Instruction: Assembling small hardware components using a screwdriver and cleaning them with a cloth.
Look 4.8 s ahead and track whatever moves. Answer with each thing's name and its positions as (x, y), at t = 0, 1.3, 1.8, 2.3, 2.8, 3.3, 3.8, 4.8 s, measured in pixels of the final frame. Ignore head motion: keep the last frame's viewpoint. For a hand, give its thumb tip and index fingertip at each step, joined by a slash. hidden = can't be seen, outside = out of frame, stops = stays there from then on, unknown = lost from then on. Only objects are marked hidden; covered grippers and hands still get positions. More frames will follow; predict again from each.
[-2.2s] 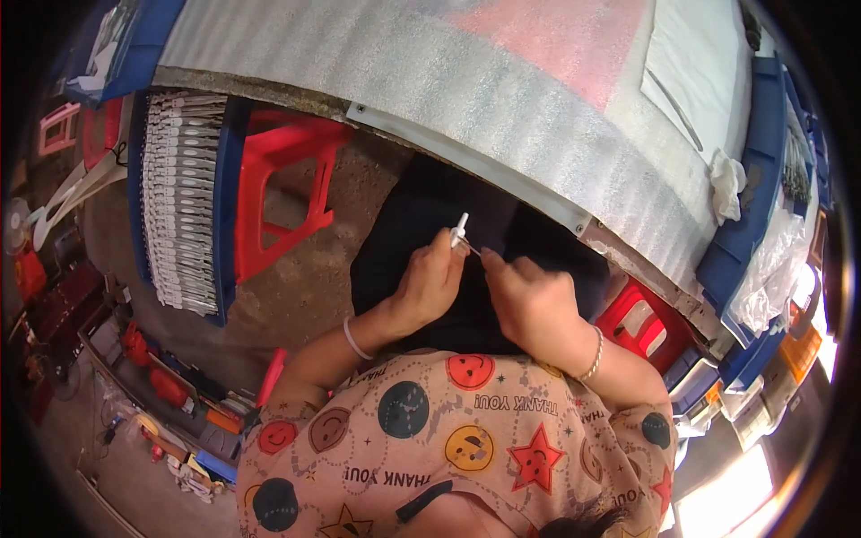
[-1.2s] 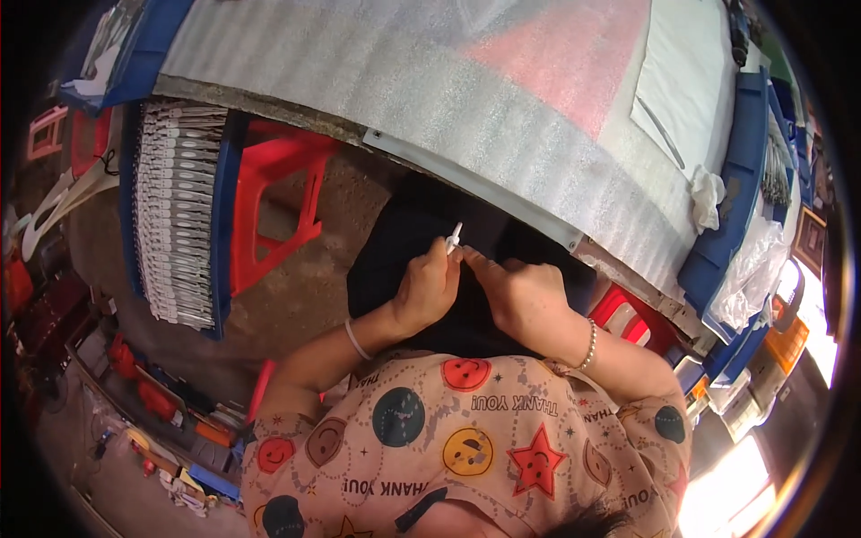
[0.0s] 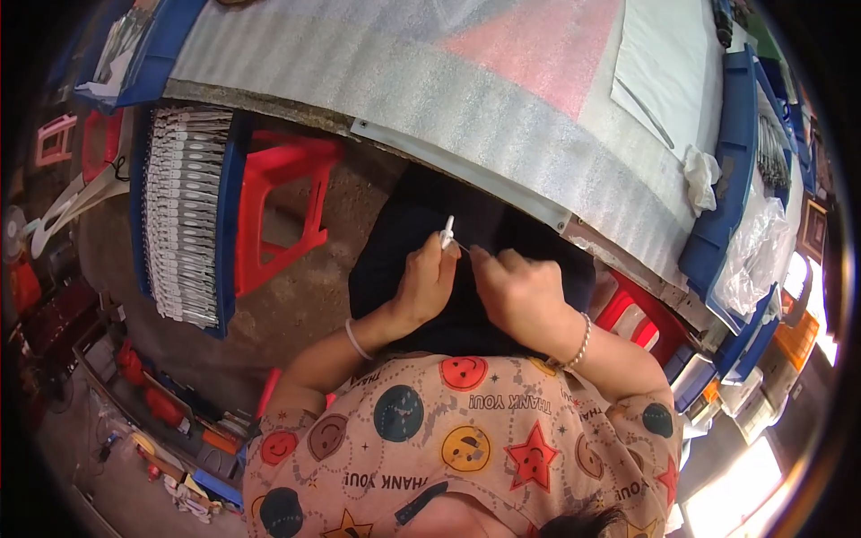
white and silver drawing compass: (445, 238) (452, 233) (455, 281) (461, 281) (462, 296) (454, 306) (451, 293) (455, 308)
small screwdriver: (470, 252) (486, 252) (493, 274) stops
crumpled white cloth: (701, 179) (701, 179) (692, 169) (500, 244) (489, 251) (486, 252) (461, 266) (498, 268)
left hand: (452, 247)/(451, 250) (457, 246)/(457, 246) (453, 262)/(494, 280) (457, 297)/(454, 277) (451, 307)/(448, 288) (450, 297)/(471, 309) (436, 306)/(436, 287) (447, 314)/(459, 326)
right hand: (487, 274)/(480, 255) (486, 264)/(475, 240) (697, 182)/(699, 163) (514, 262)/(512, 247) (503, 269)/(499, 256) (501, 270)/(495, 254) (475, 279)/(470, 267) (519, 286)/(501, 267)

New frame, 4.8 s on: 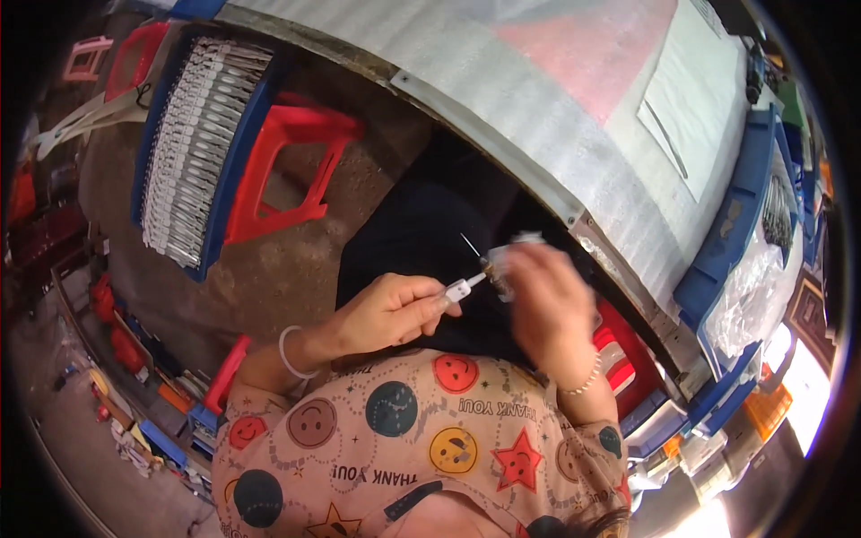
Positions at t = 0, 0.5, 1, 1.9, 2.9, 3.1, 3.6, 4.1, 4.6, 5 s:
white and silver drawing compass: (453, 293) (418, 246) (408, 241) (380, 234) (203, 165) (206, 164) (205, 171) (200, 172) hidden hidden
crumpled white cloth: (509, 258) (706, 241) stops
left hand: (444, 296)/(453, 313) (412, 236)/(447, 232) (401, 236)/(430, 225) (363, 229)/(404, 217) (252, 231)/(255, 206) (263, 228)/(266, 203) (274, 224)/(283, 201) (279, 225)/(285, 205) (307, 219)/(318, 207) (347, 144)/(360, 125)
right hand: (524, 283)/(512, 258) (635, 278)/(638, 253) (415, 285)/(416, 279) (391, 243)/(385, 258) (200, 161)/(202, 154) (207, 158)/(196, 149) (207, 166)/(194, 155) (205, 166)/(194, 157) (481, 227)/(484, 193) (478, 274)/(488, 259)

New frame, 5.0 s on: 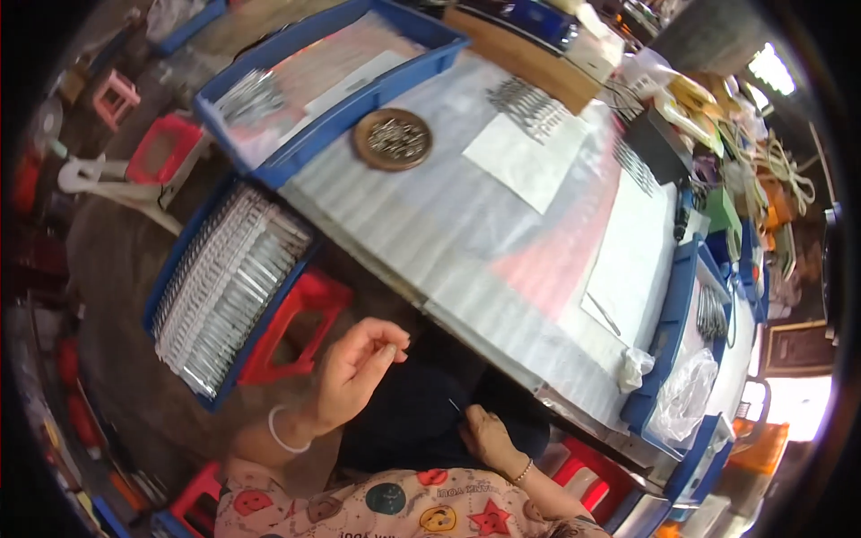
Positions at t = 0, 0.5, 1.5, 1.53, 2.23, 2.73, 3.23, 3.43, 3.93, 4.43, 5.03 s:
white and silver drawing compass: hidden (527, 129) (459, 406) (455, 411) (454, 447) (438, 410) (438, 407) (438, 407) (439, 408) (436, 404) (436, 398)
small screwdriver: (465, 420) (471, 417) (483, 412) (484, 415) (489, 412) (487, 425) (472, 421) (472, 420) (459, 419) (453, 411) (459, 410)
left hand: (391, 348)/(401, 337) (511, 124)/(523, 122) (454, 414)/(463, 403) (452, 424)/(461, 413) (452, 449)/(457, 465) (442, 415)/(450, 425) (441, 412)/(449, 424) (442, 412)/(448, 423) (440, 415)/(435, 418) (438, 411)/(429, 416) (436, 407)/(430, 409)
right hand: (458, 428)/(465, 416) (458, 416)/(460, 405) (472, 414)/(473, 404) (472, 416)/(473, 406) (474, 416)/(469, 415) (484, 437)/(491, 404) (484, 443)/(478, 421) (484, 442)/(476, 421) (471, 440)/(468, 424) (464, 436)/(458, 412) (461, 423)/(460, 403)

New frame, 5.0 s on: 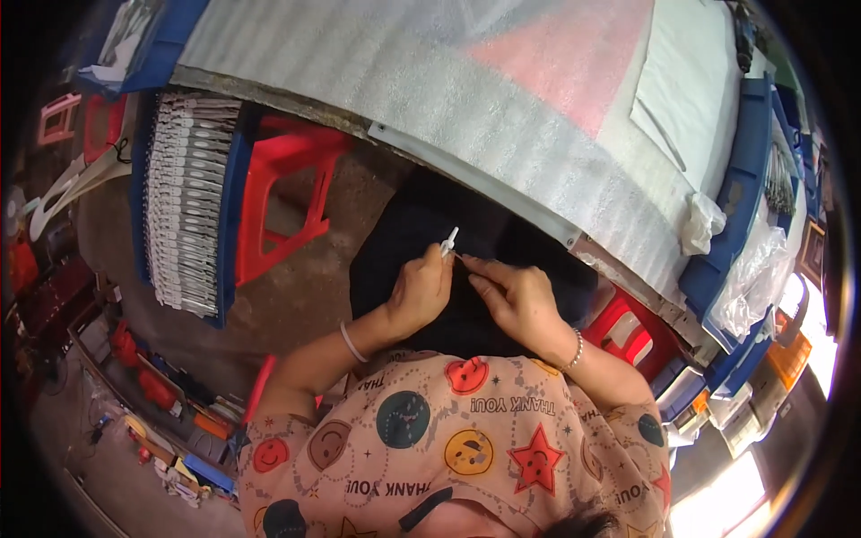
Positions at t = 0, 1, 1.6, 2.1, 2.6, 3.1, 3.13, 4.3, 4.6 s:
small screwdriver: (470, 266) (482, 277) (462, 262) (459, 257) (487, 279) (476, 277) (476, 277) (484, 271) (482, 273)
left hand: (448, 259)/(442, 262) (453, 263)/(454, 272) (452, 265)/(447, 270) (453, 260)/(448, 265) (454, 261)/(454, 265) (450, 264)/(455, 276) (450, 264)/(455, 275) (452, 259)/(447, 265) (454, 264)/(449, 269)
right hand: (476, 283)/(472, 255) (498, 299)/(486, 270) (493, 298)/(473, 265) (491, 299)/(468, 262) (491, 299)/(485, 264) (495, 306)/(484, 281) (496, 306)/(484, 281) (481, 283)/(472, 251) (489, 304)/(464, 268)

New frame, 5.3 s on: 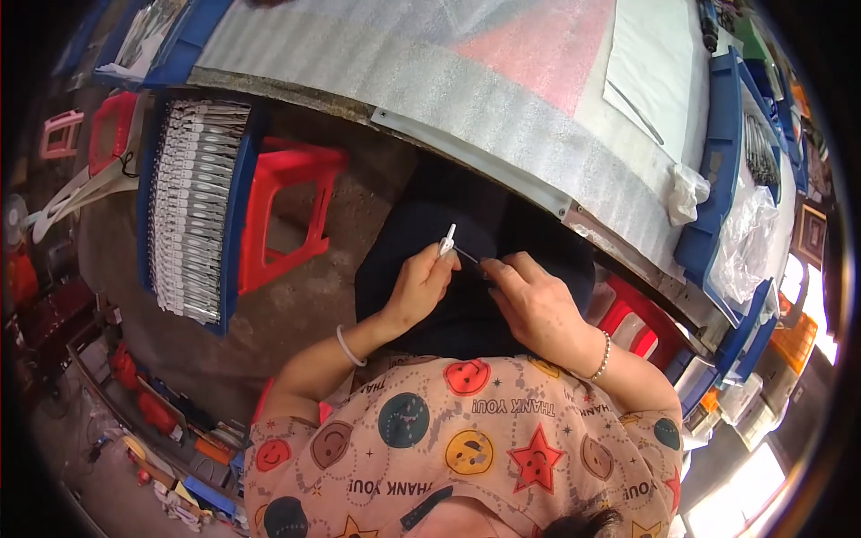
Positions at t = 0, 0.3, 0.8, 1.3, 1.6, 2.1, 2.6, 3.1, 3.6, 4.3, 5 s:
white and silver drawing compass: (445, 246) (446, 246) (447, 249) (446, 249) (449, 251) (447, 249) (438, 255) (449, 268) (452, 273) (456, 257) (452, 257)
small screwdriver: (480, 265) (479, 264) (469, 262) (464, 257) (464, 261) (473, 265) (499, 259) (530, 278) stops
left hand: (450, 257)/(454, 270) (451, 257)/(455, 271) (451, 258)/(449, 264) (453, 259)/(450, 263) (455, 257)/(450, 262) (452, 257)/(447, 262) (441, 247)/(455, 256) (455, 277)/(453, 269) (454, 283)/(457, 280) (448, 263)/(450, 251) (441, 267)/(443, 259)
right hand: (501, 296)/(491, 267) (500, 293)/(489, 264) (489, 286)/(478, 259) (494, 286)/(477, 260) (489, 283)/(475, 255) (480, 275)/(470, 256) (501, 287)/(491, 261) (443, 293)/(449, 305) (444, 309)/(436, 306) (438, 291)/(442, 297) (435, 290)/(437, 302)

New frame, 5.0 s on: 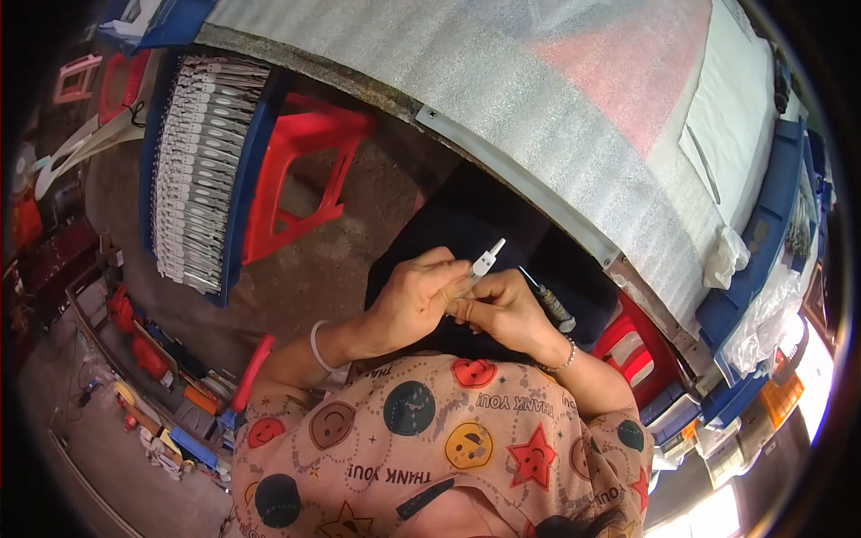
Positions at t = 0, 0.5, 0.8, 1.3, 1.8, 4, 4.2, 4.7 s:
white and silver drawing compass: (476, 272) (473, 278) (477, 269) (475, 267) (465, 279) (477, 261) (477, 259) (480, 253)
small screwdriver: (553, 304) (553, 304) (553, 304) (553, 304) (553, 304) (516, 284) (523, 290) (516, 280)
left hand: (463, 281)/(467, 272) (459, 288)/(463, 281) (462, 279)/(469, 267) (453, 281)/(463, 262) (443, 297)/(450, 282) (484, 267)/(493, 284) (484, 271)/(483, 279) (480, 266)/(472, 267)
right hand: (453, 303)/(453, 315) (450, 311)/(454, 323) (450, 299)/(446, 307) (447, 297)/(447, 311) (445, 310)/(444, 326) (536, 321)/(522, 284) (531, 311)/(522, 280) (516, 295)/(510, 270)

